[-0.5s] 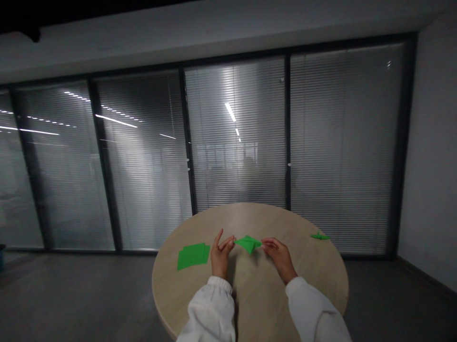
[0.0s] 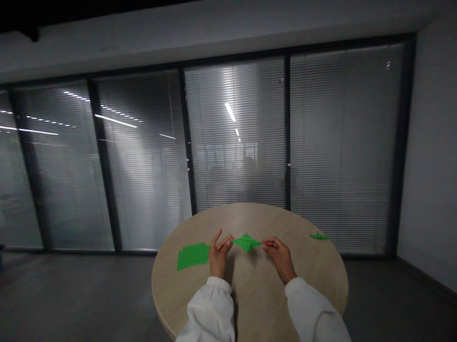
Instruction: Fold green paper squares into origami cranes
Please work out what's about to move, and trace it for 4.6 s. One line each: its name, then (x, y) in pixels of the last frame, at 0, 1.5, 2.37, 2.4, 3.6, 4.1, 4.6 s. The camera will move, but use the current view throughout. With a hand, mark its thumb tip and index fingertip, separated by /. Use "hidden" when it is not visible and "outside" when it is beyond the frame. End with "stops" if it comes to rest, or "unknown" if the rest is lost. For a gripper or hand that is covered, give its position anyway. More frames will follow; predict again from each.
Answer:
partly folded green paper crane: (246, 243) (247, 254) (256, 243) (256, 242) (253, 243) (252, 244) (254, 251)
left hand: (230, 240)/(221, 231) (246, 249)/(248, 242) (245, 249)/(242, 237) (246, 250)/(242, 236) (245, 247)/(244, 238) (244, 246)/(244, 240) (243, 249)/(243, 246)
right hand: (262, 245)/(264, 243) (257, 254)/(253, 247) (266, 243)/(264, 237) (267, 242)/(265, 236) (265, 244)/(262, 239) (264, 244)/(261, 240) (266, 245)/(263, 244)

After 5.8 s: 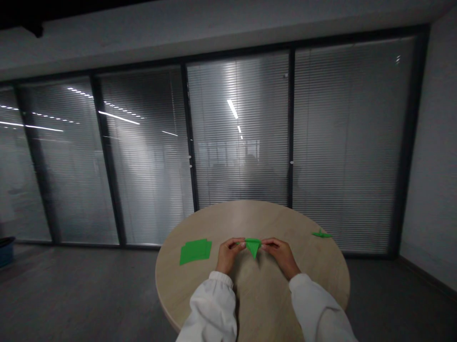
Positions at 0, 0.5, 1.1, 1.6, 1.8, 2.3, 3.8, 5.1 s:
partly folded green paper crane: (253, 247) (252, 247) (254, 244) (257, 246) (258, 254) (259, 260) (262, 264) (251, 243)
left hand: (246, 244)/(245, 242) (246, 244)/(239, 232) (244, 242)/(238, 230) (245, 243)/(244, 241) (250, 248)/(250, 245) (251, 249)/(252, 248) (253, 250)/(253, 248) (244, 240)/(239, 234)
right hand: (262, 246)/(262, 244) (260, 248)/(260, 245) (263, 245)/(264, 243) (267, 243)/(263, 236) (259, 249)/(255, 244) (256, 250)/(255, 251) (256, 251)/(251, 252) (259, 245)/(258, 244)

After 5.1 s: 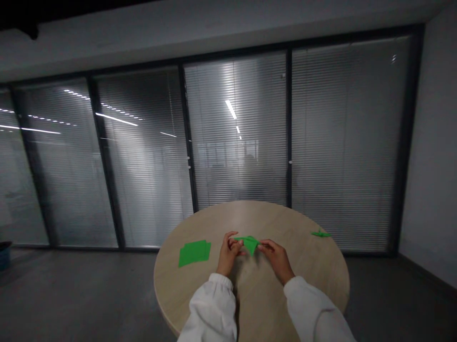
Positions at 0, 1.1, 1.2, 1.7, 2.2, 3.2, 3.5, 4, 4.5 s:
partly folded green paper crane: (250, 244) (248, 249) (246, 248) (247, 244) (254, 253) (252, 243) stops
left hand: (243, 241)/(238, 235) (241, 245)/(238, 245) (240, 245)/(237, 245) (239, 240)/(235, 238) (250, 251)/(237, 232) (246, 246)/(245, 237) (244, 244)/(243, 239) (242, 242)/(242, 240) (242, 242)/(241, 236)
right hand: (259, 246)/(257, 245) (257, 251)/(256, 248) (258, 251)/(257, 247) (260, 247)/(259, 246) (261, 244)/(260, 237) (265, 241)/(262, 239) stops

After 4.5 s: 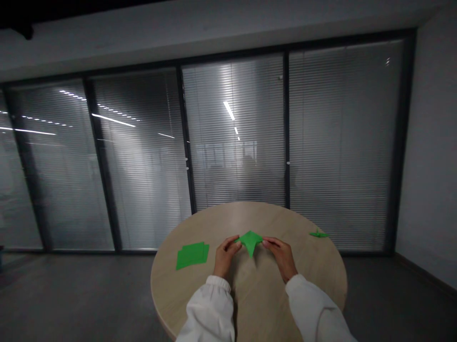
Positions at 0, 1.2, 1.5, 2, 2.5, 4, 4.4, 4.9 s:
partly folded green paper crane: (251, 241) (249, 247) (251, 244) (251, 247) (252, 251) (254, 245) stops
left hand: (241, 243)/(239, 237) (245, 247)/(243, 237) (247, 249)/(247, 241) (247, 249)/(249, 246) (249, 250)/(251, 250) (246, 246)/(243, 237) (251, 249)/(246, 237) (252, 250)/(249, 237)
right hand: (264, 242)/(263, 239) (258, 246)/(256, 242) (258, 246)/(256, 243) (257, 247)/(254, 246) (255, 249)/(253, 248) (260, 245)/(260, 246) (257, 247)/(255, 248) (258, 246)/(255, 239)

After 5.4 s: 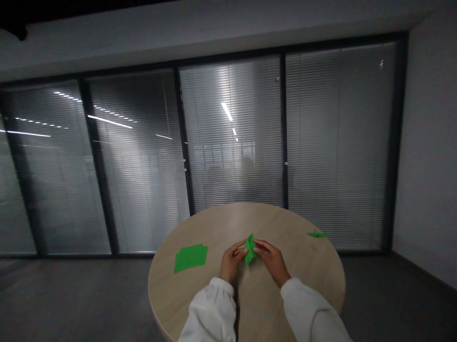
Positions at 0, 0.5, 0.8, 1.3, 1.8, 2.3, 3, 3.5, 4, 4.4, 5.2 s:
left hand: (249, 250)/(248, 241) (248, 250)/(246, 241) (248, 251)/(246, 242) (247, 251)/(247, 247) (243, 249)/(245, 247) (246, 251)/(247, 246) (246, 251)/(248, 252) (248, 251)/(250, 251) (247, 252)/(250, 253) (242, 248)/(238, 237) (247, 253)/(244, 236)
right hand: (256, 249)/(253, 241) (257, 248)/(254, 244) (257, 248)/(254, 246) (255, 250)/(252, 248) (256, 248)/(253, 249) (256, 248)/(254, 250) (255, 250)/(251, 250) (254, 252)/(250, 252) (253, 252)/(249, 253) (258, 246)/(256, 244) (256, 249)/(252, 240)

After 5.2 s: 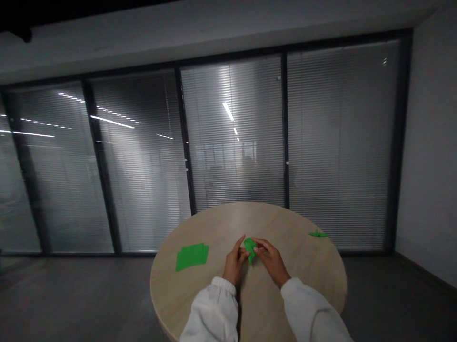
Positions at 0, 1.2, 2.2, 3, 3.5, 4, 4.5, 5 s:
partly folded green paper crane: (250, 248) (250, 250) (250, 253) (252, 255) (254, 250) (256, 251) (252, 255) (251, 259)
left hand: (248, 252)/(245, 236) (244, 247)/(247, 246) (249, 249)/(249, 250) (255, 256)/(249, 250) (251, 252)/(251, 247) (252, 252)/(252, 248) (250, 251)/(249, 248) (250, 253)/(249, 255)
right hand: (257, 248)/(254, 240) (257, 247)/(255, 244) (253, 250)/(252, 249) (255, 249)/(254, 249) (255, 250)/(253, 248) (256, 250)/(252, 252) (252, 254)/(254, 258) unknown

